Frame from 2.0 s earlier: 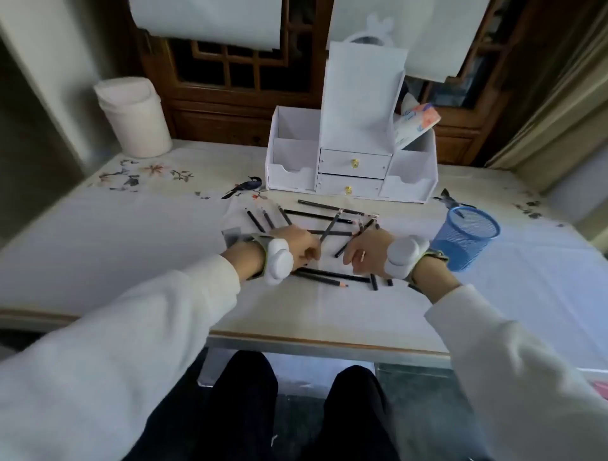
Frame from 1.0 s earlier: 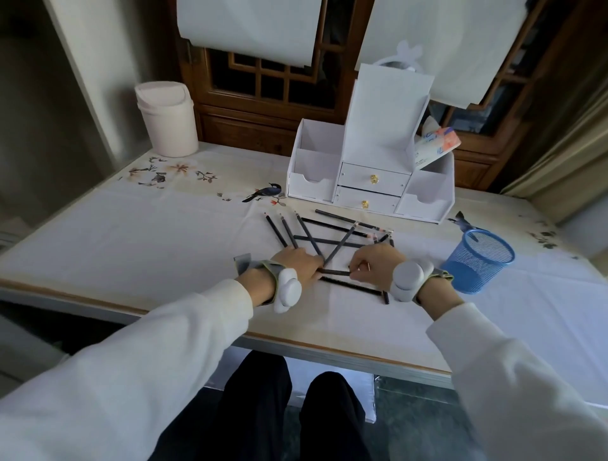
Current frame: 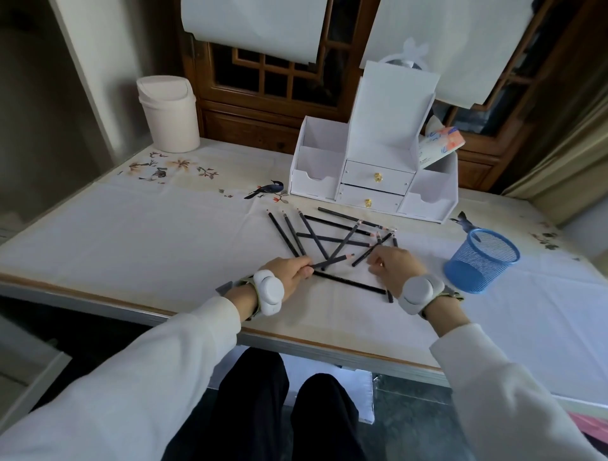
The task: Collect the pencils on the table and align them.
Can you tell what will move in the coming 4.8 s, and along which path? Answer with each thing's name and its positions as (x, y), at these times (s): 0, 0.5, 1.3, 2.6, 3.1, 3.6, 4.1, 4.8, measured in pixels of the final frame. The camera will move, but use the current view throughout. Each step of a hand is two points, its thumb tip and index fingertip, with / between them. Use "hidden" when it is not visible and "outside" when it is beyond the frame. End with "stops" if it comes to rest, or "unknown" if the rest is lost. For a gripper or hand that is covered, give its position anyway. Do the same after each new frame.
black pencil: (323, 263) (327, 268) (328, 275) (327, 275) (318, 257) (313, 244) (316, 250) (320, 219)
black pencil: (349, 281) (349, 281) (349, 281) (349, 281) (349, 281) (341, 277) (363, 246) (326, 227)
left hand: (309, 267)/(304, 276) (312, 269)/(307, 277) (314, 276)/(318, 275) (314, 276)/(319, 278) (312, 266)/(305, 273) (312, 276)/(297, 268) (314, 268)/(296, 273) (334, 240)/(319, 249)
right hand: (372, 265)/(370, 262) (384, 265)/(376, 263) (377, 268)/(373, 273) (356, 272)/(352, 274) (379, 289)/(380, 277) (382, 279)/(378, 280) (398, 272)/(394, 275) (334, 273)/(329, 276)

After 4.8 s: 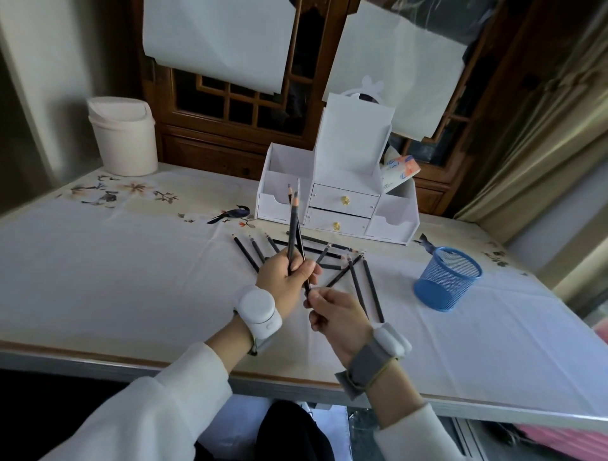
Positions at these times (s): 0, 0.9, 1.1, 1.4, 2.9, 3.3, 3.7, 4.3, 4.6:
black pencil: (293, 238) (305, 283) (301, 279) (300, 279) (299, 283) (300, 283) (300, 282) (297, 282) (291, 270)
black pencil: (300, 245) (314, 288) (312, 284) (311, 281) (314, 285) (315, 285) (315, 285) (310, 289) (301, 275)
black pencil: (374, 290) (374, 290) (374, 290) (374, 290) (374, 290) hidden hidden hidden (377, 269)
left hand: (308, 261)/(293, 271) (292, 301)/(291, 310) (291, 297)/(286, 307) (292, 296)/(285, 306) (293, 299)/(276, 304) (293, 299)/(276, 304) (294, 298)/(276, 303) (290, 302)/(276, 305) (281, 289)/(278, 293)
right hand: (309, 297)/(303, 300) (373, 276)/(378, 283) (366, 273)/(372, 275) (346, 282)/(350, 281) (355, 265)/(353, 264) (355, 266)/(353, 264) (351, 267)/(346, 264) (341, 272)/(344, 271) (356, 275)/(362, 280)

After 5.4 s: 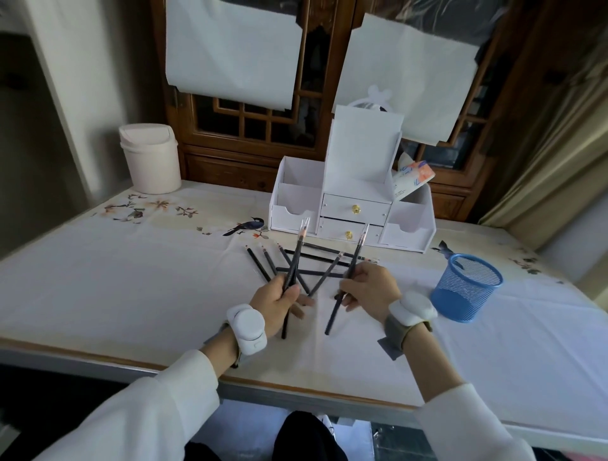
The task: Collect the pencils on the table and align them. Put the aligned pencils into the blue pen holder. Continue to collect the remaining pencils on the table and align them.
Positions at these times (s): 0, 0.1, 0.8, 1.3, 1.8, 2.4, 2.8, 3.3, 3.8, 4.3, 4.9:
black pencil: (294, 266) (300, 267) (353, 276) (354, 272) (484, 223) (477, 248) (456, 264) stops
black pencil: (292, 283) (299, 284) (354, 283) (356, 281) (487, 225) (479, 249) (468, 253) (460, 265) stops
black pencil: (347, 280) (339, 280) (364, 274) (366, 277) (497, 226) (485, 250) (472, 254) (468, 260) (463, 266) stops
black pencil: (377, 304) (377, 304) (377, 304) (377, 304) (377, 304) (377, 304) (377, 304) (377, 304) (377, 304) (377, 304) (361, 274)
left hand: (295, 285)/(298, 291) (305, 285)/(308, 292) (352, 298)/(359, 298) (353, 303)/(365, 304) (431, 268)/(429, 258) (464, 294)/(463, 262) (460, 295)/(458, 257) (417, 290)/(413, 265) (353, 307)/(354, 295) (355, 307)/(356, 299) (357, 289)/(366, 302)
right hand: (342, 285)/(344, 282) (333, 281)/(337, 279) (351, 253)/(348, 252) (350, 267)/(343, 268) (483, 213)/(481, 208) (468, 247)/(465, 246) (462, 256)/(461, 255) (459, 237)/(466, 226) (386, 277)/(397, 277) (380, 293)/(395, 301) (350, 285)/(352, 293)

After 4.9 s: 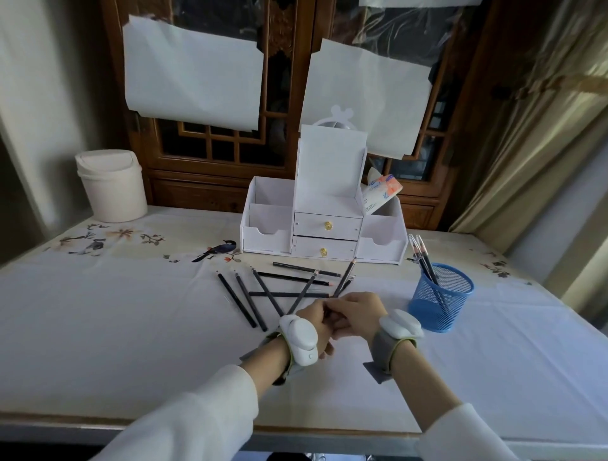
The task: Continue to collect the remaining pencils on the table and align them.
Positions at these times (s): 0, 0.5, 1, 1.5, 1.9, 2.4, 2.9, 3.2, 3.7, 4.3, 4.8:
black pencil: (337, 292) (321, 308) (321, 311) (323, 312) (322, 314) (323, 312) (322, 313) (321, 313) (308, 297) (274, 293) (243, 286)
left hand: (331, 310)/(342, 322) (302, 317)/(306, 321) (307, 321)/(314, 323) (308, 323)/(317, 326) (309, 324)/(318, 326) (309, 323)/(318, 325) (307, 322)/(315, 325) (305, 322)/(315, 325) (295, 317)/(299, 327) (262, 321)/(263, 334) (237, 312)/(240, 322)
right hand: (324, 305)/(328, 314) (363, 302)/(378, 296) (367, 286)/(366, 290) (375, 279)/(368, 283) (362, 281)/(360, 288) (369, 281)/(363, 285) (358, 282)/(355, 288) (358, 286)/(353, 289) (334, 297)/(334, 300) (298, 287)/(305, 302) (300, 285)/(307, 298)

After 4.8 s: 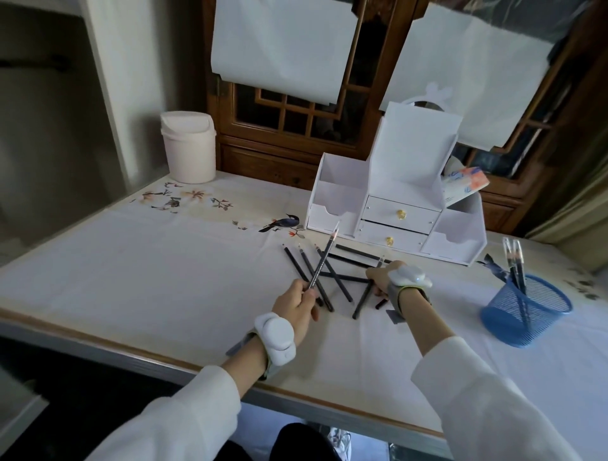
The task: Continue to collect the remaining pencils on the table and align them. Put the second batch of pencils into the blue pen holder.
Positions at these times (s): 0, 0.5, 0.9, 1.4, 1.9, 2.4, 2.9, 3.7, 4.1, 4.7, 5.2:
black pencil: (320, 265) (314, 264) (307, 262) (309, 264) (385, 267) (405, 273) (402, 285) (536, 266) (604, 253) (535, 260) (512, 277)
black pencil: (368, 289) (345, 248) (328, 253) (354, 265) (392, 276) (420, 283) (416, 290) (556, 270) outside (550, 263) (525, 277)
black pencil: (334, 275) (334, 275) (333, 274) (350, 258) (394, 263) (416, 264) (410, 287) (547, 268) outside (542, 262) (517, 277)
left hand: (311, 289)/(314, 300) (306, 288)/(311, 299) (304, 285)/(307, 294) (310, 286)/(316, 288) (381, 301)/(381, 277) (401, 305)/(414, 304) (405, 323)/(404, 315) (512, 315)/(498, 300) (531, 330)/(544, 294) (520, 330)/(537, 295) (521, 333)/(541, 296)
right hand: (368, 272)/(374, 285) (348, 260)/(350, 265) (323, 261)/(335, 265) (344, 249)/(341, 255) (381, 265)/(378, 265) (409, 269)/(401, 265) (407, 283)/(399, 279) (536, 258)/(526, 254) (598, 250)/(599, 239) (534, 270)/(525, 260) (528, 273)/(518, 259)

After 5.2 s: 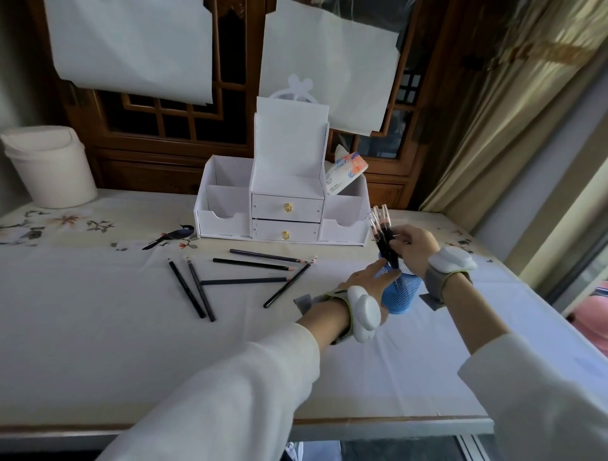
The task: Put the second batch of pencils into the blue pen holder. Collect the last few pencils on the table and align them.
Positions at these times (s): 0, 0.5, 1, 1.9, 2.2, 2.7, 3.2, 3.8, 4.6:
black pencil: (266, 256) (266, 256) (266, 256) (269, 257) (284, 255) (293, 233) (301, 281) stops
left hand: (385, 303)/(400, 264) (355, 299)/(350, 278) (284, 303)/(288, 306) (272, 295)/(263, 291) (266, 297)/(261, 294) (269, 292)/(239, 263) (271, 295)/(255, 282) (264, 295)/(258, 289) (265, 307)/(264, 311)
right hand: (395, 244)/(389, 233) (385, 219)/(375, 217) (315, 263)/(310, 264) (303, 259)/(304, 261) (321, 258)/(317, 260) (329, 252)/(325, 255) (328, 255)/(327, 265) (308, 256)/(318, 277) (296, 273)/(296, 286)

